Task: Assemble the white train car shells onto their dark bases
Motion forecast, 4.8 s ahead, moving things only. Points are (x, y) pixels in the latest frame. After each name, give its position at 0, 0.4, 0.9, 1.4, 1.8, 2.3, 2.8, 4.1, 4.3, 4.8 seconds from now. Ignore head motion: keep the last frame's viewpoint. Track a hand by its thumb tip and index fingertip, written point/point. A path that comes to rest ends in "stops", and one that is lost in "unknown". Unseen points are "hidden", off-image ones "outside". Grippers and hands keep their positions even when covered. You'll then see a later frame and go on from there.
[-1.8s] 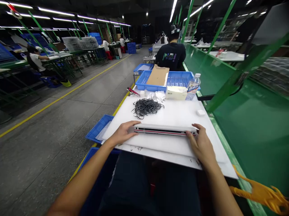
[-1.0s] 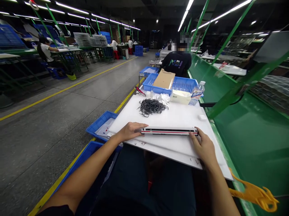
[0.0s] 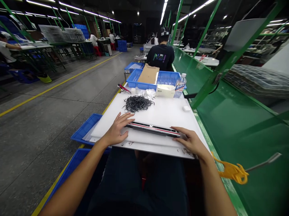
white train car with red stripe and dark base: (152, 128) (151, 130) (149, 128) (151, 133) (151, 132) (163, 153) (185, 188) (169, 190) (179, 191) (179, 192)
left hand: (130, 130)/(137, 121) (150, 132)/(154, 125) (158, 137)/(166, 130) (152, 138)/(152, 123) (137, 138)/(136, 124) (138, 155)/(139, 142) (139, 201)/(142, 154) (159, 181)/(156, 200) (159, 188)/(165, 209) (150, 175)/(150, 197)
right hand: (174, 137)/(171, 127) (173, 137)/(171, 128) (171, 136)/(170, 129) (173, 135)/(171, 129) (174, 135)/(172, 128) (183, 163)/(194, 146) outside/(228, 206) (212, 207)/outside (221, 205)/outside (216, 197)/outside

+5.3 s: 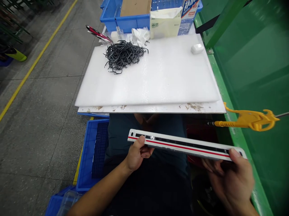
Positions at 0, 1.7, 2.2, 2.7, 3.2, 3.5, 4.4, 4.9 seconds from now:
white train car with red stripe and dark base: (183, 145) (187, 152) (179, 161) (141, 137) (155, 159) (157, 162) (142, 144) (149, 151)
left hand: (143, 134)/(151, 152) (144, 140)/(145, 159) (151, 147)/(156, 158) (158, 165)/(157, 144) (161, 178)/(159, 158) (163, 183)/(160, 162) (150, 148)/(155, 139) (161, 157)/(161, 149)
right hand: (229, 149)/(222, 171) (221, 157)/(217, 172) (219, 148)/(217, 176) (185, 195)/(188, 146) (187, 193)/(198, 165) (190, 189)/(200, 170) (184, 167)/(184, 149) (172, 174)/(184, 173)

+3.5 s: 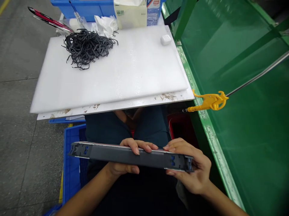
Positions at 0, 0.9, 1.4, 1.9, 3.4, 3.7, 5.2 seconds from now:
white train car with red stripe and dark base: (132, 156) (119, 142) (131, 147) (131, 145) (124, 172) (125, 170) hidden
left hand: (139, 175)/(136, 156) (127, 144)/(132, 134) (141, 150)/(141, 143) (139, 148)/(141, 142) (133, 187)/(137, 158) (133, 190)/(138, 157) (86, 171)/(120, 153)
right hand: (165, 173)/(171, 153) (162, 154)/(162, 138) (156, 164)/(166, 159) (156, 165)/(165, 161) (176, 187)/(177, 158) (177, 186)/(178, 160) unknown

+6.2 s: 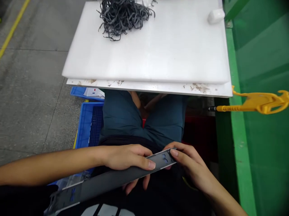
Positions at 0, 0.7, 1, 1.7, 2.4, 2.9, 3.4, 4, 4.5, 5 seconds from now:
white train car with red stripe and dark base: (118, 178) (102, 179) (106, 177) (120, 169) (129, 174) (130, 177) (133, 172) (138, 166) (126, 169) (127, 166)
left hand: (157, 167)/(156, 169) (165, 179)/(146, 177) (167, 182)/(148, 178) (164, 179)/(154, 178) (172, 189)/(159, 186) (171, 193)/(159, 188) (171, 191)/(167, 186) (168, 168)/(164, 167) (162, 168)/(157, 166) (160, 177)/(159, 161)
right hand: (170, 149)/(164, 155) (161, 177)/(173, 173) (162, 184)/(171, 180) (167, 187)/(170, 157) (183, 194)/(174, 165) (188, 206)/(176, 170) (180, 195)/(181, 162) (175, 187)/(173, 146) (171, 165)/(164, 147) (172, 162)/(166, 147)

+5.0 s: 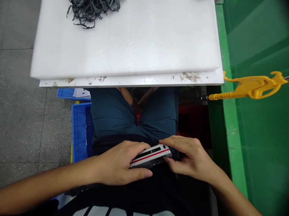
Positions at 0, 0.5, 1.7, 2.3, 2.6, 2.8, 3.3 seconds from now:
white train car with red stripe and dark base: (118, 170) (117, 174) (116, 181) (117, 180) (118, 181) (121, 182) (131, 176)
left hand: (153, 176)/(153, 159) (153, 173)/(145, 167) (171, 190)/(161, 180) (167, 197)/(161, 178) (164, 203)/(163, 180) (165, 208)/(166, 180) (171, 199)/(175, 178)
right hand: (166, 158)/(157, 144) (158, 176)/(152, 143) (165, 191)/(164, 160) (164, 193)/(164, 160) (165, 193)/(165, 160) (166, 191)/(165, 163) (166, 186)/(165, 150)

